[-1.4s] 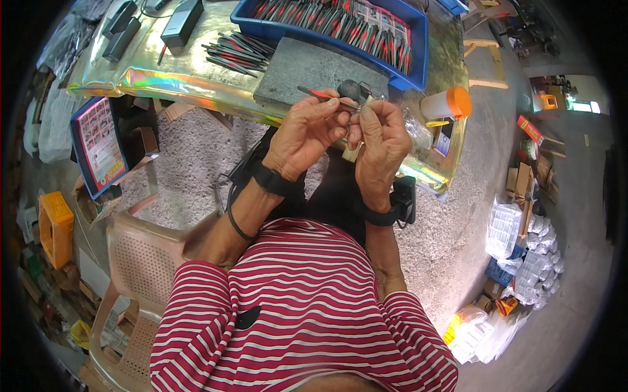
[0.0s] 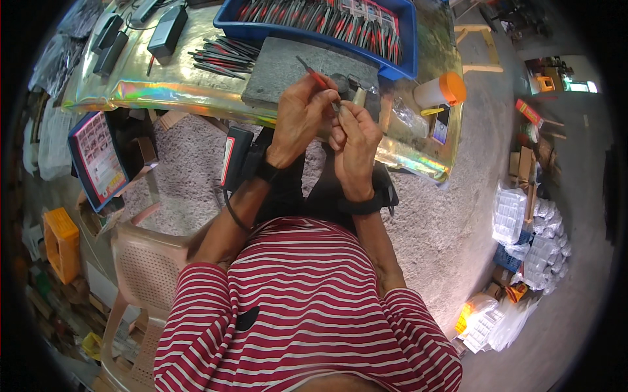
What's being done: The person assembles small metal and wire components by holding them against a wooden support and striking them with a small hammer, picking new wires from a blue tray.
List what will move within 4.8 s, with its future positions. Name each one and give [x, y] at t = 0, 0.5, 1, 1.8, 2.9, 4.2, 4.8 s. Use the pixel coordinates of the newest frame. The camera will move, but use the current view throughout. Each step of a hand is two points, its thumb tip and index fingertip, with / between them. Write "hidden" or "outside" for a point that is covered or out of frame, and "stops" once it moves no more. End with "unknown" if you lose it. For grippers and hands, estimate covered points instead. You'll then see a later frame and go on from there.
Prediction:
red and black metal tweezers: [320, 80] [330, 63] [334, 65] [351, 77] [355, 77] [361, 18] hidden
small hammer with wooden handle: [358, 101] [358, 101] [358, 109] [397, 95] [476, 85] [357, 118] [359, 119]
left hand: [334, 91]/[335, 89] [339, 74]/[341, 75] [339, 76]/[340, 74] [338, 88]/[345, 79] [341, 86]/[350, 76] [367, 32]/[365, 34] [372, 53]/[356, 55]
right hand: [347, 108]/[341, 104] [365, 117]/[361, 108] [347, 130]/[339, 133] [402, 117]/[386, 128] [459, 123]/[453, 121] [356, 131]/[343, 141] [402, 129]/[394, 133]

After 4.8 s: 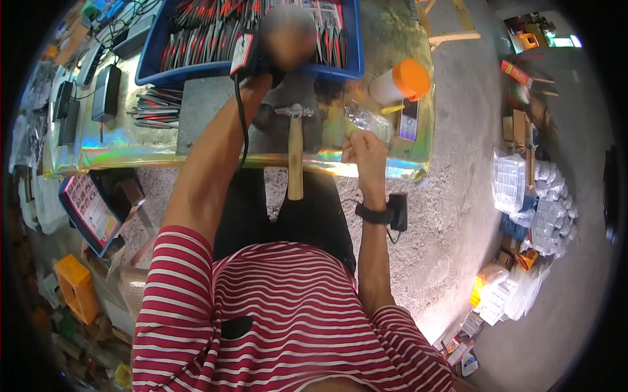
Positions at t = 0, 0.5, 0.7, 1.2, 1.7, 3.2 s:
left hand: [310, 46]/[293, 55] [273, 32]/[272, 25] [191, 68]/[197, 62] [140, 139]/[142, 134] [152, 123]/[146, 124] [148, 133]/[136, 133]
right hand: [354, 133]/[347, 139] [348, 117]/[347, 117] [340, 117]/[339, 116] [331, 117]/[329, 110] [337, 120]/[334, 111] [335, 114]/[336, 118]

